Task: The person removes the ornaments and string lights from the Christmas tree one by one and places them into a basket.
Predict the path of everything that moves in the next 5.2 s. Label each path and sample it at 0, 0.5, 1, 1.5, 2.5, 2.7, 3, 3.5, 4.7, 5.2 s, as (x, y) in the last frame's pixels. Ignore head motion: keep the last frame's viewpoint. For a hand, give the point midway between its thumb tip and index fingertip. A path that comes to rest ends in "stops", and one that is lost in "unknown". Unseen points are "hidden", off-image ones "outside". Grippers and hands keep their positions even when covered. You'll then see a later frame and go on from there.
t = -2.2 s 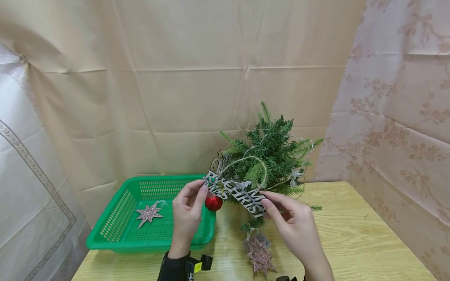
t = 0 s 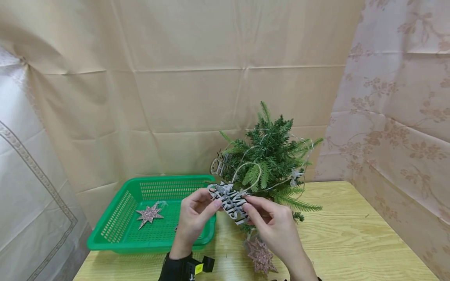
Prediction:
small white lettered ornament: (229, 201) (227, 204) (226, 200) (187, 178) (166, 200) (162, 205) (159, 211) (160, 217) (164, 220) (163, 222)
left hand: (220, 199) (218, 197) (209, 186) (182, 162) (175, 189) (175, 192) (170, 200) (169, 206) (167, 211) (171, 214)
right hand: (244, 203) (242, 205) (239, 205) (211, 229) (196, 247) stops

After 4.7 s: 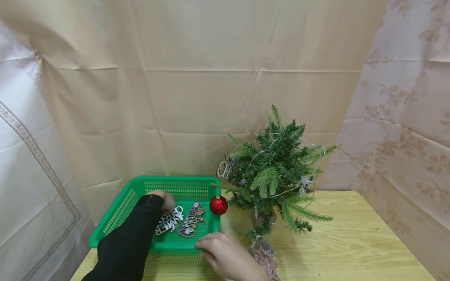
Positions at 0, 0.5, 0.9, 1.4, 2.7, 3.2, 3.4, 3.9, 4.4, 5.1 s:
small white lettered ornament: (168, 221) (168, 224) (168, 227) (160, 229) stops
left hand: (170, 211) (174, 214) (173, 210) (194, 198) (198, 197) (208, 200) (214, 201) (220, 204) (220, 206) (214, 205)

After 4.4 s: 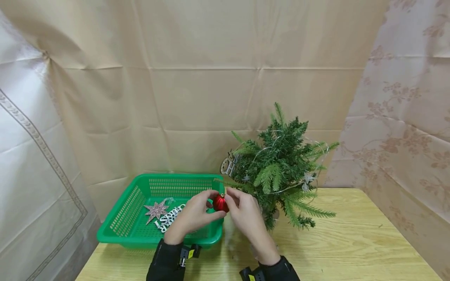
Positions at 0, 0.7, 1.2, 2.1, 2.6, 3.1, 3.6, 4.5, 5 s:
red ball ornament: (220, 204) (217, 202) (215, 196) (207, 193) (200, 188) (194, 186) (191, 184) (192, 178) (190, 192)
left hand: (223, 202) (218, 202) (216, 197) (209, 193) (201, 189) (195, 187) (191, 185) (193, 179) (190, 194)
right hand: (226, 191) (222, 187) (221, 181) (217, 181) (206, 215) (201, 237) (200, 245) stops

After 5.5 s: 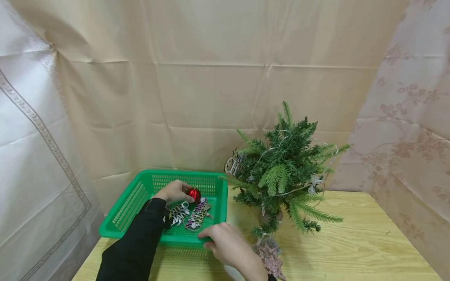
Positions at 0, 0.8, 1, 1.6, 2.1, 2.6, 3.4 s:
left hand: (193, 195) (192, 197) (192, 197) (190, 197) (191, 194) (201, 176) (220, 165)
right hand: (201, 244) (201, 243) (201, 244) (201, 244) (200, 244) (201, 242) (225, 178)

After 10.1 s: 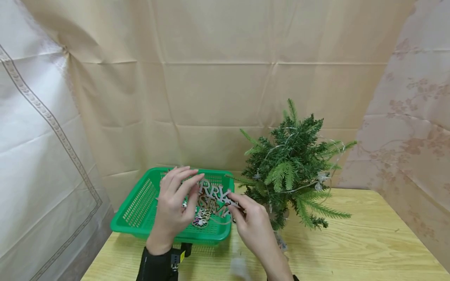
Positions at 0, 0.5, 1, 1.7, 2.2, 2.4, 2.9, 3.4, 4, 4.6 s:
large Merry Christmas sign: (206, 198) (206, 203) (206, 204) (198, 200) (190, 206) (189, 208) (188, 214) stops
left hand: (201, 182) (207, 185) (206, 188) (205, 177) (194, 188) (193, 193) (190, 200) (190, 201) (190, 202) (198, 194)
right hand: (227, 201) (224, 203) (223, 203) (223, 206) (203, 235) (204, 240) (203, 243) (203, 243) (202, 244) (224, 234)

